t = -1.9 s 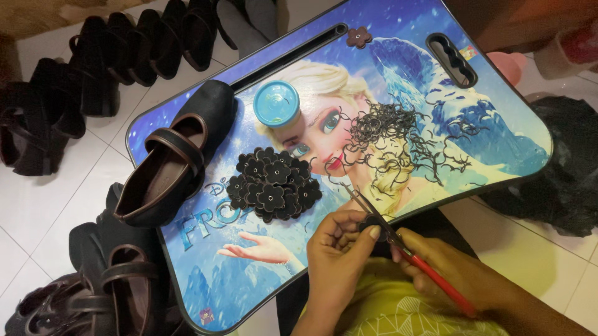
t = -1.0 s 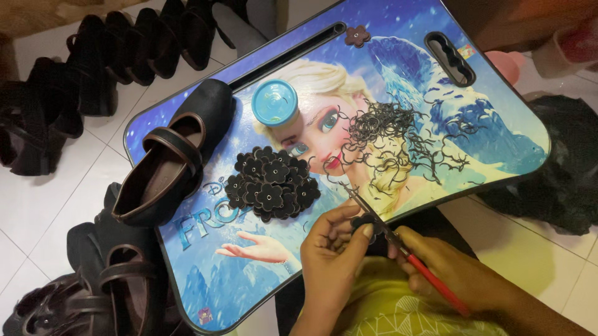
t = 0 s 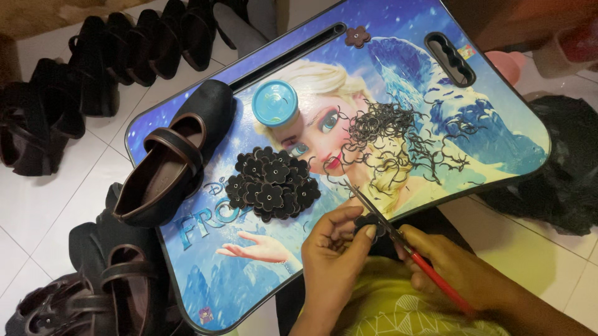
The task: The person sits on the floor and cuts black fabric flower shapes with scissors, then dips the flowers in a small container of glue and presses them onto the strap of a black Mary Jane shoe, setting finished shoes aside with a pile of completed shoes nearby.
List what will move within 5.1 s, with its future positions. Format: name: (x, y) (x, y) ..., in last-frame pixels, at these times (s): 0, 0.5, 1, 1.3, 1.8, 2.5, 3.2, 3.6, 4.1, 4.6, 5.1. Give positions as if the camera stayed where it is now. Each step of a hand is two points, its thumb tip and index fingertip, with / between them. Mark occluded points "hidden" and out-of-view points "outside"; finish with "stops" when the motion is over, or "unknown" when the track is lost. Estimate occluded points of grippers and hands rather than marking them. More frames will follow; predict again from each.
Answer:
black fabric flower: (368, 226) (363, 225) (356, 224) (353, 223) (357, 224) (361, 223) (359, 222) (372, 227) (372, 227) (373, 226) (367, 226)
left hand: (370, 231)/(360, 211) (362, 229)/(352, 206) (353, 229)/(342, 206) (349, 226)/(338, 205) (353, 227)/(339, 203) (356, 227)/(340, 203) (357, 226)/(340, 201) (372, 232)/(355, 206) (374, 231)/(363, 215) (375, 230)/(366, 218) (365, 230)/(361, 214)
right hand: (410, 281)/(405, 257) (411, 283)/(414, 261) (413, 285)/(416, 264) (418, 287)/(419, 267) (415, 286)/(403, 260) (415, 288)/(411, 262) (413, 289)/(415, 264) (402, 276)/(397, 261) (404, 279)/(399, 259) (404, 282)/(401, 262) (405, 274)/(400, 253)

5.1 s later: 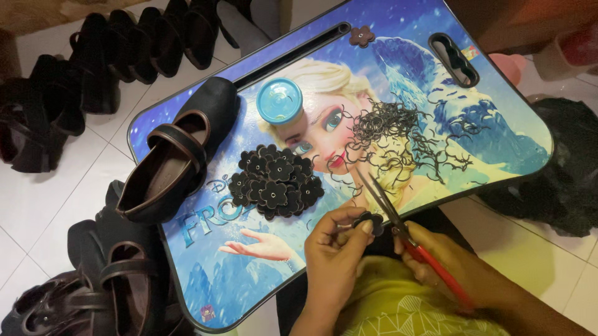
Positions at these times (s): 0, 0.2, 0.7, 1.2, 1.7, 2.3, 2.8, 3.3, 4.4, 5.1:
red-handled scissors: (406, 236) (401, 244) (403, 244) (406, 245) (413, 234) (409, 234) (404, 263) (432, 216) (439, 93) (439, 87)
black fabric flower: (369, 224) (366, 227) (366, 230) (366, 230) (351, 219) (338, 202) (288, 194) (281, 194) hidden hidden
left hand: (367, 228)/(363, 212) (363, 227)/(359, 206) (366, 232)/(352, 203) (365, 231)/(351, 205) (348, 221)/(339, 202) (290, 212)/(319, 192) (290, 206)/(279, 190) (281, 204)/(267, 189) (308, 212)/(269, 187) (320, 209)/(266, 177)
right hand: (407, 272)/(401, 252) (411, 280)/(399, 257) (416, 283)/(402, 256) (414, 284)/(412, 258) (413, 272)/(420, 255) (415, 267)/(420, 253) (414, 299)/(431, 280) (425, 246)/(452, 233) (444, 125)/(474, 101) (400, 196)/(396, 157)

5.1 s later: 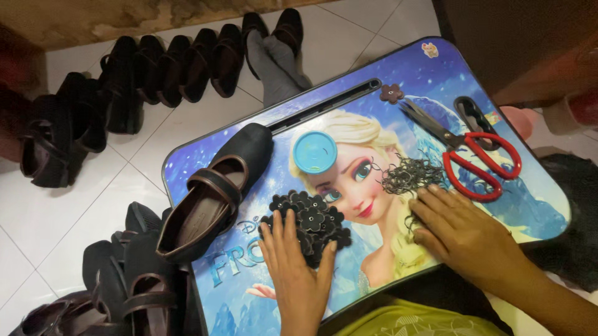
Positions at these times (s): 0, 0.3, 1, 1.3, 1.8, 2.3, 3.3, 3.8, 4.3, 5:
pile of black fabric flowers: (307, 226) (307, 226) (380, 198) (388, 192) (384, 182) stops
pile of black fabric trimmings: (417, 185) (425, 193) (425, 193) (425, 193) (420, 180) (434, 181) (414, 169) stops
round blue lid: (315, 152) (315, 152) (315, 152) (315, 152) (315, 152) (315, 152) (323, 181) (362, 129) (485, 77) (357, 147)
small clear glue container: hidden hidden (318, 175) (318, 175) (318, 175) (318, 175) (329, 194) (327, 184) (320, 184) (321, 181)
left hand: (334, 245)/(286, 212) (323, 251)/(262, 218) (389, 228)/(338, 181) (398, 222)/(345, 173) (525, 305)/(543, 243) (432, 205)/(422, 202) (339, 199)/(326, 162) (352, 205)/(323, 168) (353, 213)/(296, 165) (348, 202)/(300, 161)
right hand: (413, 239)/(411, 201) (366, 282)/(353, 235) (470, 178)/(479, 150) (484, 188)/(495, 177) (443, 197)/(432, 156) (446, 188)/(448, 170) (332, 207)/(329, 154) (377, 159)/(362, 112) (468, 77)/(436, 52) (395, 123)/(382, 109)

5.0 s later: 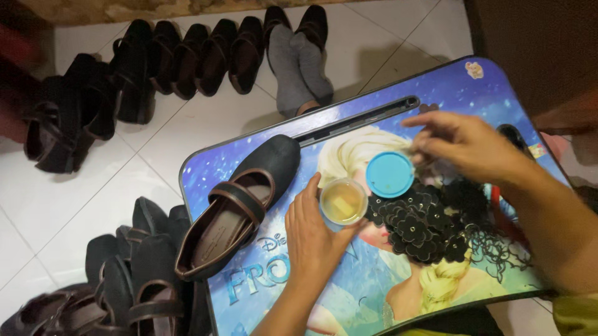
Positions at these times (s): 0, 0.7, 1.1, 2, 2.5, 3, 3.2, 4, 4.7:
black fabric flower: hidden hidden hidden hidden hidden (396, 226) (366, 232) (362, 254) (362, 253)
left hand: (363, 220)/(318, 174) (320, 229)/(290, 200) (260, 226)/(225, 216) (306, 244)/(288, 231) (415, 244)/(406, 213) (395, 237)/(392, 218) (366, 240)/(361, 212) (351, 267)/(313, 222) (349, 265)/(305, 223)
right hand: (420, 142)/(406, 125) (356, 243)/(349, 202) (352, 242)/(350, 200) (451, 242)/(426, 228) (542, 221)/(458, 221) (456, 215)/(415, 223) (427, 250)/(402, 240) (392, 268)/(369, 246) (386, 284)/(364, 257)

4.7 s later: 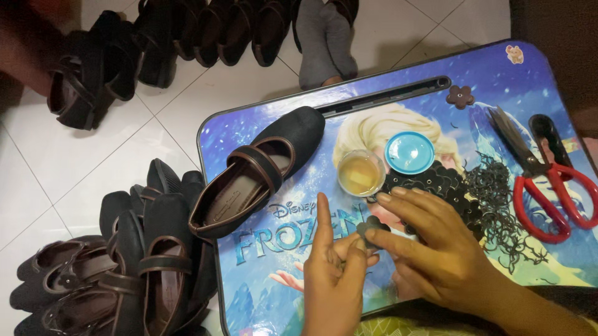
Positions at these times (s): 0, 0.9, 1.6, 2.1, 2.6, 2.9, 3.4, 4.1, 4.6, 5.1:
black Mary Jane shoe: (257, 171) (257, 171) (257, 171) (278, 189) (293, 213) (292, 215) (289, 218) (287, 212) (288, 211) (245, 203)
black fabric flower: (373, 232) (366, 232) (365, 234) (327, 234) (313, 247) (312, 247) (311, 245) (291, 221) (286, 225) hidden
left hand: (359, 243)/(318, 198) (350, 242)/(312, 202) (317, 232)/(288, 191) (291, 216)/(281, 206) (281, 246)/(296, 240) (293, 248)/(301, 243) (312, 252)/(307, 244) (292, 225)/(287, 220) (293, 227)/(281, 239) (256, 216)/(241, 230)
right hand: (396, 264)/(377, 235) (413, 244)/(397, 220) (386, 233)/(379, 195) (349, 233)/(333, 185) (334, 246)/(312, 195) (331, 246)/(308, 194) (333, 243)/(312, 192) (387, 237)/(375, 181) (444, 244)/(451, 189) (456, 213)/(481, 157)

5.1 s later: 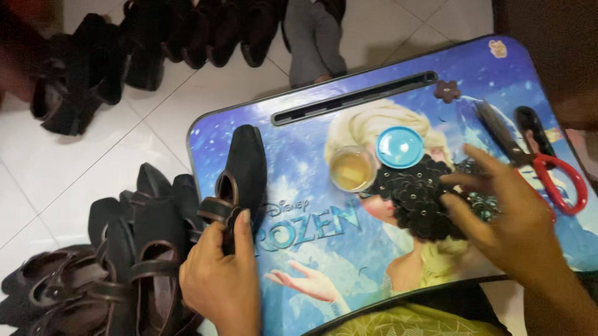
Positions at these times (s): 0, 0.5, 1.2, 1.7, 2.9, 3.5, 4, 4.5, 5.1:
black Mary Jane shoe: (234, 201) (255, 218) stops
black fabric flower: hidden (418, 226) (340, 236) (341, 236) (355, 240) (360, 247) (356, 245) (357, 245) (370, 261)
left hand: (246, 215)/(231, 229) (347, 251)/(327, 237) (337, 243)/(336, 226) (337, 242)/(337, 229) (345, 253)/(335, 220) (347, 258)/(328, 218) (344, 255)/(324, 218) (340, 255)/(323, 218) (341, 265)/(328, 224)
right hand: (445, 203)/(467, 147) (426, 241)/(447, 184) (352, 215)/(357, 183) (351, 214)/(360, 179) (383, 263)/(364, 240) (388, 263)/(362, 238) (389, 267)/(364, 243) (393, 266)/(370, 241) (391, 255)/(386, 226)

